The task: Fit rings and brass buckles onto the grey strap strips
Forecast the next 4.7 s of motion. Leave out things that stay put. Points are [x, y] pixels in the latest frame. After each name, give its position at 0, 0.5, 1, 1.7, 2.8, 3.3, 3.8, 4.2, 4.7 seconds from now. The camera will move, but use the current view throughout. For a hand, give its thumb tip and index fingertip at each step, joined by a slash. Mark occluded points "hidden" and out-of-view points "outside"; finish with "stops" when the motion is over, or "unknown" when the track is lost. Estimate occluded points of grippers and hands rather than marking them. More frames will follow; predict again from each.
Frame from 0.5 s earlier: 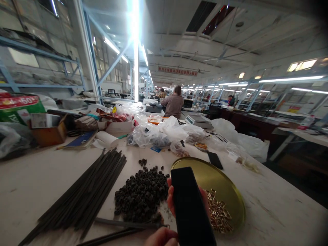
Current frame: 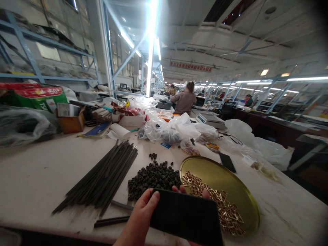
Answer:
black smartphone: [186, 217] [169, 227] [196, 215] [202, 224] hidden [202, 228] [203, 228] [205, 224] [205, 226]
left hand: [161, 191]/[160, 197] [169, 187]/[169, 194] [175, 227]/[183, 229] outside [206, 245]/[195, 225] [190, 244]/[189, 229] outside/[190, 239] outside outside
right hand: [200, 194]/[181, 192] [176, 209]/[154, 221] [210, 203]/[184, 195] [218, 213]/[189, 206] unknown

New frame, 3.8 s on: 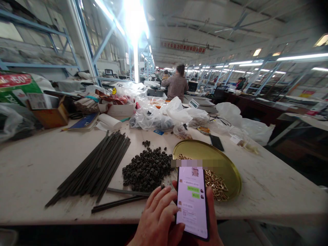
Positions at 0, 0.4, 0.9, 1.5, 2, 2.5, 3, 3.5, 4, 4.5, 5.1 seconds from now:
black smartphone: [192, 201] [193, 197] [193, 198] [195, 196] [196, 198] [195, 199] [200, 200] [207, 201] [208, 201] [210, 201] [210, 202]
left hand: [177, 220]/[179, 212] [175, 228]/[184, 228] [191, 241]/[189, 240] [178, 237]/[185, 238] [178, 236]/[183, 235] [179, 235]/[183, 232] [181, 237]/[183, 232] [183, 238]/[184, 233] [185, 237]/[187, 233] [183, 236]/[187, 236] [187, 241]/[191, 237]
right hand: [206, 189]/[180, 184] [208, 188]/[182, 182] [208, 190]/[181, 183] [210, 190]/[182, 183] [210, 191]/[182, 183] [210, 192]/[182, 186] [216, 195]/[187, 185] [221, 197]/[193, 186] [224, 199]/[193, 187] stops

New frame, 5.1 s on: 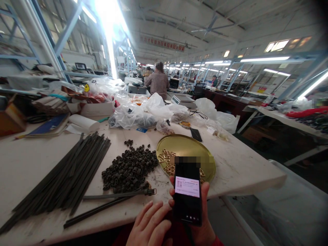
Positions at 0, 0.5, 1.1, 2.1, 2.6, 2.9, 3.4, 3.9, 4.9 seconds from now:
left hand: [165, 231]/[169, 227] [169, 231]/[174, 216] [169, 231]/[175, 217] stops

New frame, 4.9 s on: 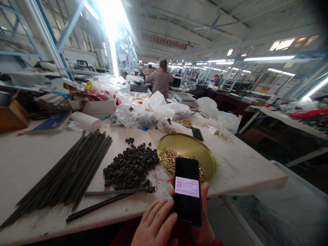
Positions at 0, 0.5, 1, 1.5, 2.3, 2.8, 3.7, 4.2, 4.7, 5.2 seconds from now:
black smartphone: [188, 190] [187, 190] [187, 190] [187, 190] [187, 190] [188, 191] [184, 188] [183, 185] [181, 182] [180, 183]
left hand: [170, 230]/[176, 217] [171, 231]/[176, 216] [170, 231]/[176, 217] [170, 233]/[176, 217] [169, 232]/[176, 218] [170, 233]/[177, 218] [168, 229]/[174, 215] [168, 223]/[174, 210] [168, 219]/[173, 206] [167, 217]/[172, 204]
right hand: [202, 184]/[176, 180] [201, 184]/[175, 180] [201, 184]/[176, 179] [201, 184]/[176, 180] [202, 184]/[176, 180] [202, 186]/[175, 181] [198, 182]/[174, 179] [195, 180]/[172, 177] [194, 177]/[172, 175] [192, 178]/[169, 176]

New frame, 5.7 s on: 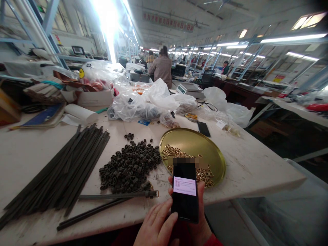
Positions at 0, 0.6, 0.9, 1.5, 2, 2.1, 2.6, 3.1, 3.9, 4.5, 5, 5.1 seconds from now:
left hand: [169, 231]/[176, 216] [166, 231]/[176, 214] [166, 231]/[176, 215] [166, 233]/[176, 215] [167, 233]/[176, 214] [168, 233]/[177, 215] [167, 233]/[177, 215] [167, 235]/[177, 216] [187, 205]/[182, 193] [178, 208]/[178, 204] [169, 220]/[179, 224] [174, 236]/[182, 240]

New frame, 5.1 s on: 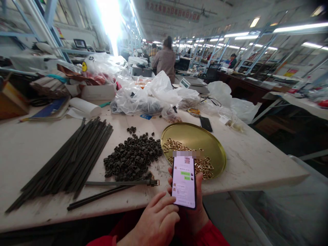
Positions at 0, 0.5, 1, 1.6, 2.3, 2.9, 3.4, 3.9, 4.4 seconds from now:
left hand: [172, 218]/[179, 222] [172, 224]/[178, 225] [173, 227]/[178, 226] [174, 228]/[179, 228] [172, 233]/[179, 228] [170, 232]/[175, 226] [168, 226]/[173, 221] [170, 229]/[174, 222] [170, 234]/[177, 227]

